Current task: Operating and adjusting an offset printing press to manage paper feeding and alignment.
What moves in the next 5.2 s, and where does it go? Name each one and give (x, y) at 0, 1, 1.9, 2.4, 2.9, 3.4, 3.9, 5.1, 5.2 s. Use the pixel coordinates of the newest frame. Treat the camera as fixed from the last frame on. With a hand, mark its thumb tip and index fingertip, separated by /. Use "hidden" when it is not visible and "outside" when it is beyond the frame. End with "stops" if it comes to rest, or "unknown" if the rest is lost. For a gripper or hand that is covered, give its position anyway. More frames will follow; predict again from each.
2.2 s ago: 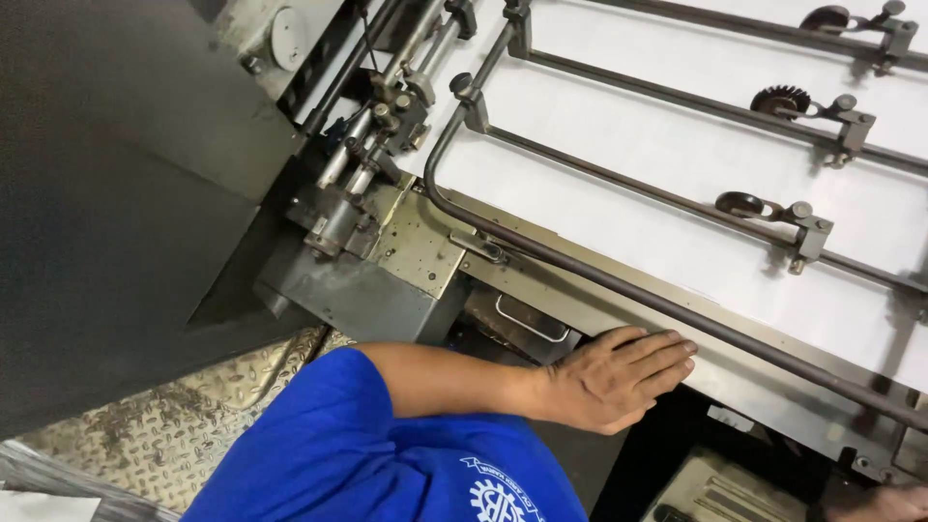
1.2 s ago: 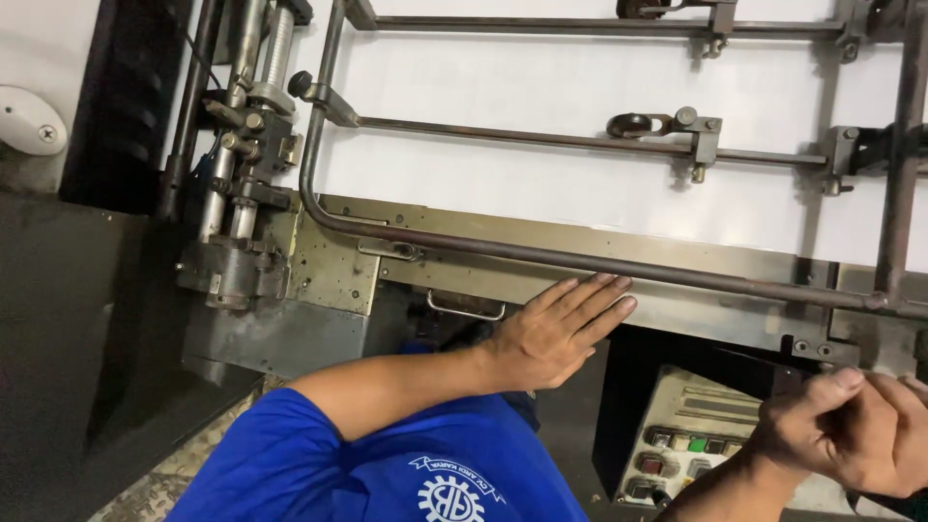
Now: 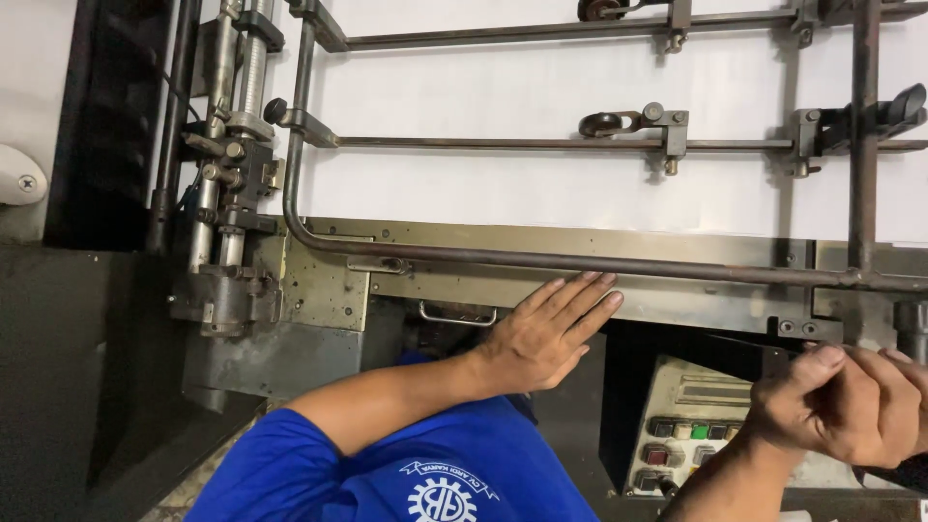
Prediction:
left hand: (583, 352)/(614, 295) (607, 349)/(634, 285) (602, 345)/(629, 281) (585, 352)/(614, 287) stops
right hand: (841, 360)/(831, 349) (871, 333)/(867, 343) (864, 328)/(855, 340) (812, 343)/(793, 354) (803, 332)/(807, 334) (811, 345)/(807, 341) (813, 356)/(806, 349) (814, 329)/(791, 359) (816, 339)/(793, 362)

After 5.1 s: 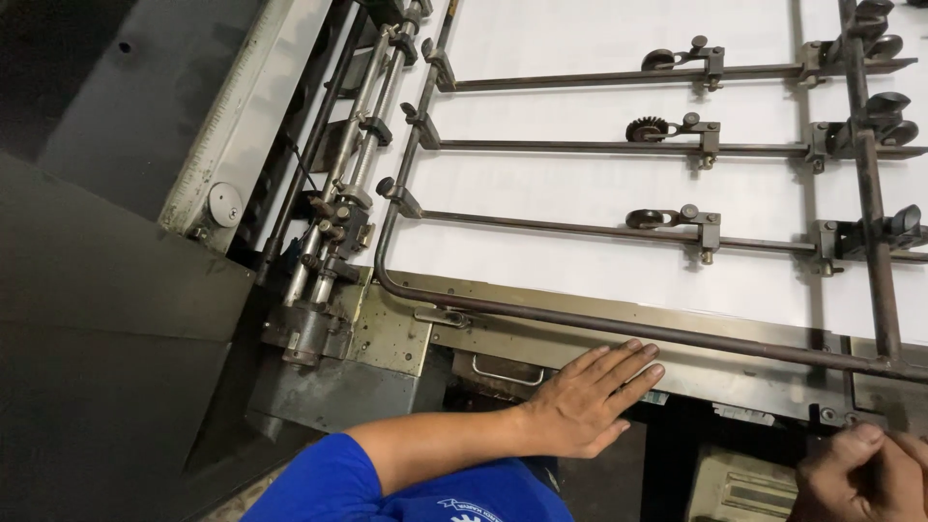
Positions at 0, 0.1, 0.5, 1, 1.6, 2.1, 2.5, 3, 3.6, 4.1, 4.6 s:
left hand: (624, 428)/(657, 367) (623, 427)/(657, 367) (622, 429)/(653, 368) (619, 428)/(646, 367) (618, 428)/(650, 369) (619, 428)/(650, 368) (620, 429)/(651, 366) (620, 428)/(652, 366) (621, 428)/(653, 366) (626, 413)/(659, 364) (635, 411)/(664, 363)
right hand: (853, 425)/(834, 457) (858, 439)/(839, 464) (869, 457)/(854, 446) (863, 455)/(852, 444) (872, 450)/(841, 457) (875, 446)/(862, 437) (873, 446)/(862, 442) (877, 441)/(863, 439) (871, 445)/(860, 442) (864, 427)/(856, 433) (887, 415)/(882, 428)

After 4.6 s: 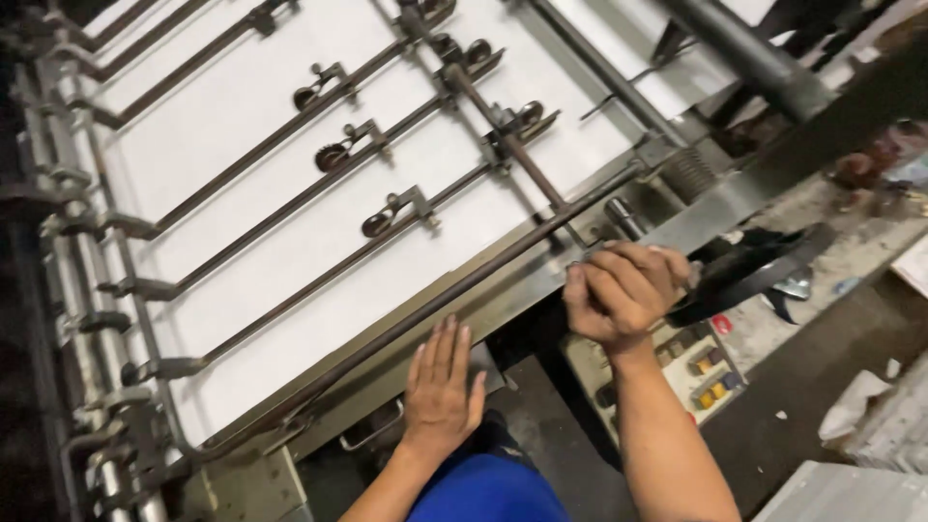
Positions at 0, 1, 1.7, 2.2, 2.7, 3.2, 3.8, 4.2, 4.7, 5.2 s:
left hand: (484, 373)/(465, 326) (489, 365)/(465, 321) (489, 366)/(462, 322) (485, 370)/(461, 324) (483, 380)/(463, 328) (477, 394)/(456, 338) (477, 393)/(459, 338) (478, 393)/(458, 339) (486, 384)/(464, 334) (504, 397)/(489, 357)
right hand: (579, 259)/(585, 269) (590, 257)/(598, 261) (594, 258)/(596, 266) (593, 260)/(600, 263) (600, 261)/(599, 266) (622, 279)/(606, 273) (644, 253)/(633, 264) (610, 272)/(606, 275) (593, 269)/(598, 274) (599, 265)/(602, 275)

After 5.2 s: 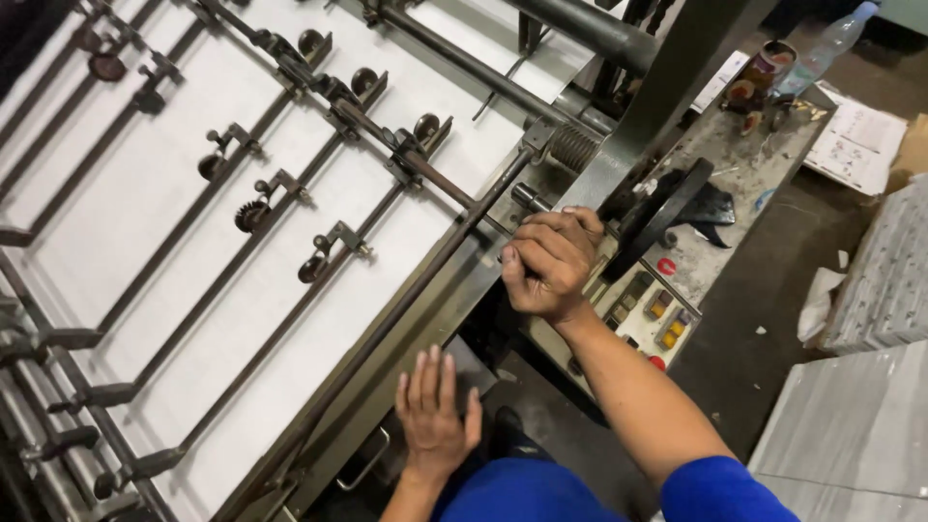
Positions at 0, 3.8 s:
left hand: (470, 394)/(443, 360) outside
right hand: (505, 247)/(512, 255) outside

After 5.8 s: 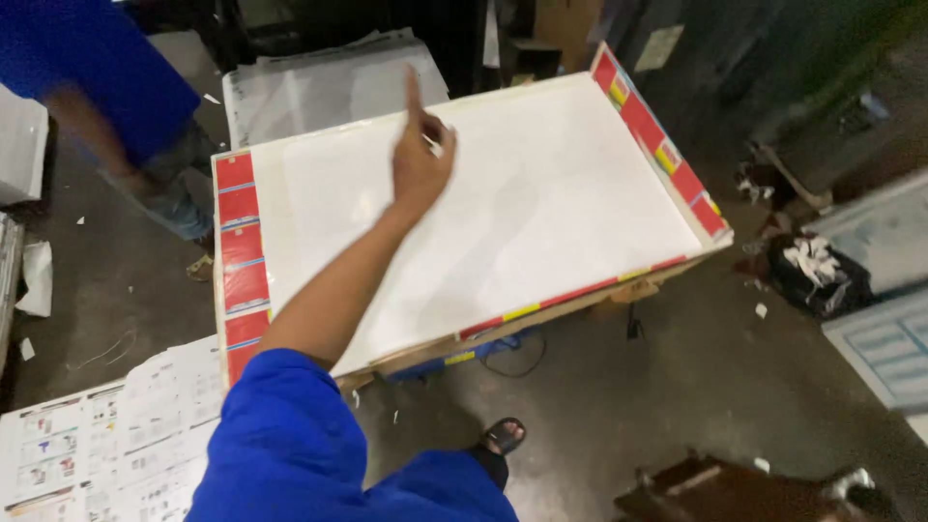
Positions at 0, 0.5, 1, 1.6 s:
left hand: (446, 130)/(404, 77) (618, 93)/(615, 47) (826, 238)/(819, 222) (875, 100)/(858, 91)

